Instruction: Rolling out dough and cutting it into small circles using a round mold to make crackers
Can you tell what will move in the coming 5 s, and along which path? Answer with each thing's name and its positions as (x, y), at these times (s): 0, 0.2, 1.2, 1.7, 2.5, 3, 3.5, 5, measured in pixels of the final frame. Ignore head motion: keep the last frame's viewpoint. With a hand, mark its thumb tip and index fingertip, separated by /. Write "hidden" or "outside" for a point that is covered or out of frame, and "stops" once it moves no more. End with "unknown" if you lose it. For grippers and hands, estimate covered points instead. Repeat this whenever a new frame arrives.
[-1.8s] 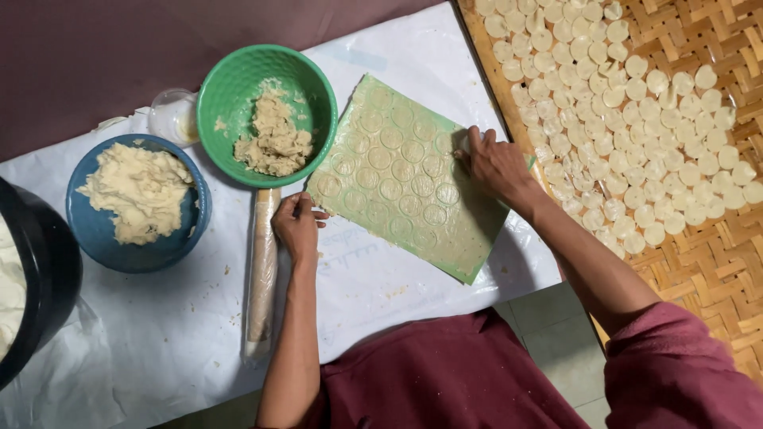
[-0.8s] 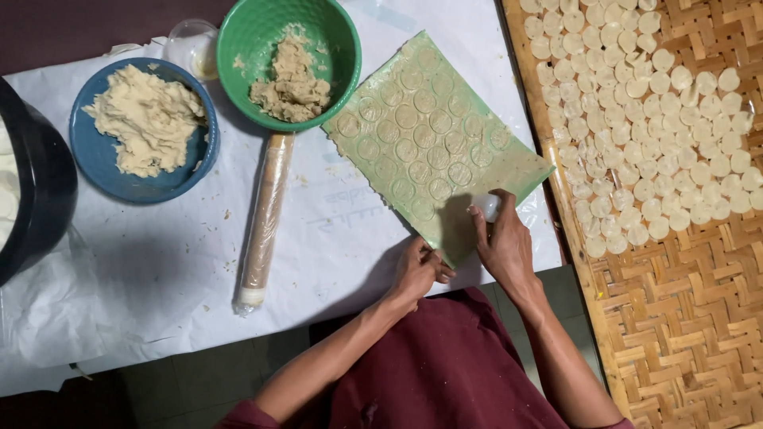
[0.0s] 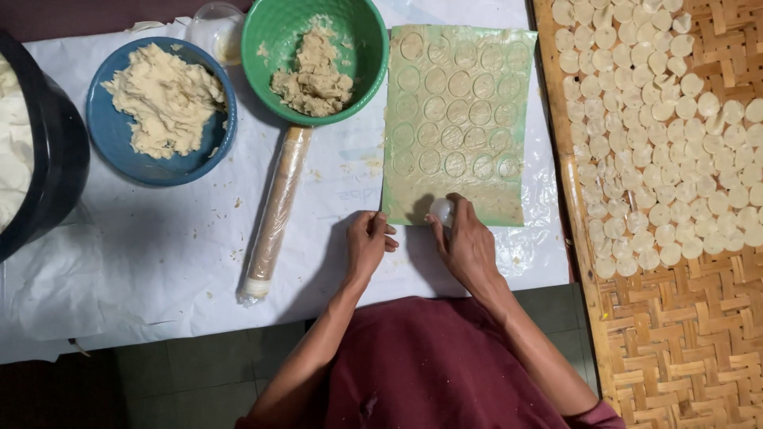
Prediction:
small white round mold: (441, 211) (412, 196) (434, 185) (430, 188) (455, 190) (479, 190) (478, 188) (416, 201)
right hand: (430, 216)/(449, 199) (403, 203)/(421, 185) (425, 192)/(444, 179) (422, 193)/(440, 178) (441, 195)/(464, 180) (467, 193)/(487, 184) (467, 191)/(488, 180) (410, 207)/(425, 192)

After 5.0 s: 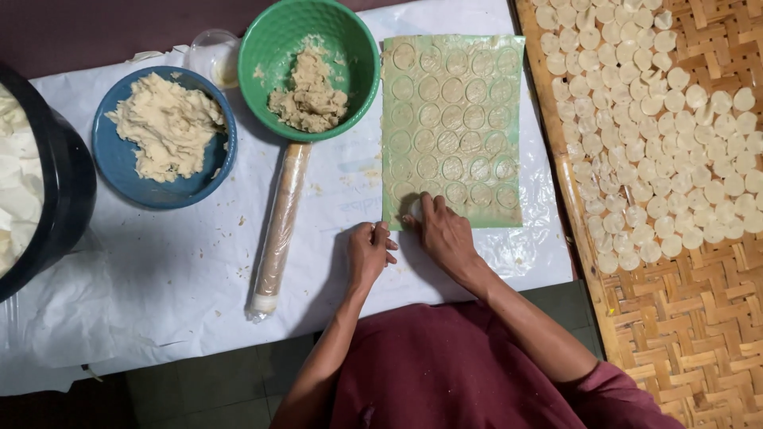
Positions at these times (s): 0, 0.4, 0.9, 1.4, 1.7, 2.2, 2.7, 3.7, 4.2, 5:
green board with rolled dough: (452, 131) (448, 133) (445, 144) (444, 151) (415, 132) (441, 143) (483, 159) (484, 184) (460, 182) (465, 175)
small white round mold: (417, 210) (409, 209) (539, 180) (529, 189) (529, 189) (529, 189) hidden hidden hidden hidden
small dough circle: (429, 116) (429, 116) (429, 116) (429, 116) (429, 116) (429, 116) (429, 116) (531, 140) (635, 43) (636, 5)
left hand: (384, 226)/(388, 238) (381, 225)/(386, 237) (369, 227)/(375, 235) (371, 211)/(379, 202) (373, 187)/(385, 170) (385, 201)/(383, 187) (404, 243)/(408, 208) (391, 205)/(404, 184) (369, 197)/(391, 182) (374, 191)/(394, 180)
right hand: (412, 216)/(426, 200) (419, 217)/(422, 196) (525, 187)/(552, 163) (510, 226)/(508, 212) (468, 220)/(462, 213) (507, 213)/(497, 221) (559, 138)/(552, 114) (546, 139)/(549, 130) (633, 51)/(624, 47) (619, 13)/(618, 9)

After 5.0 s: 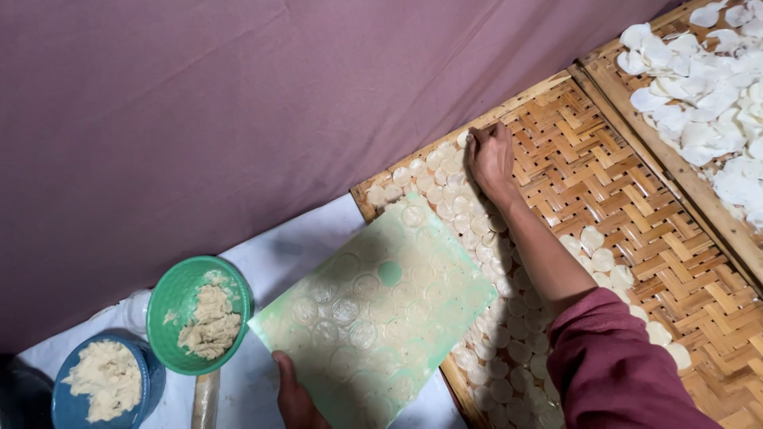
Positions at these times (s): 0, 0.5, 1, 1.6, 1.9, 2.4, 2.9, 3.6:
green board with rolled dough: (374, 315) (380, 307) (375, 313) (378, 305) (378, 307) (383, 304) stops
small dough circle: (391, 234) (391, 234) (391, 234) (411, 221) (410, 223) (463, 152) (478, 138) (484, 142)
left hand: (275, 361)/(306, 338) (285, 341)/(317, 314) (290, 340)/(318, 313) (291, 342)/(318, 317) (291, 343)/(322, 318) (291, 342)/(320, 319) (288, 343)/(317, 319) (295, 338)/(321, 311)
right hand: (473, 138)/(475, 132) (444, 191)/(432, 184) (415, 226)/(409, 217) (413, 224)/(413, 222) (409, 228)/(414, 221) (474, 152)/(467, 151) (485, 133)/(487, 133) (399, 240)/(392, 228)

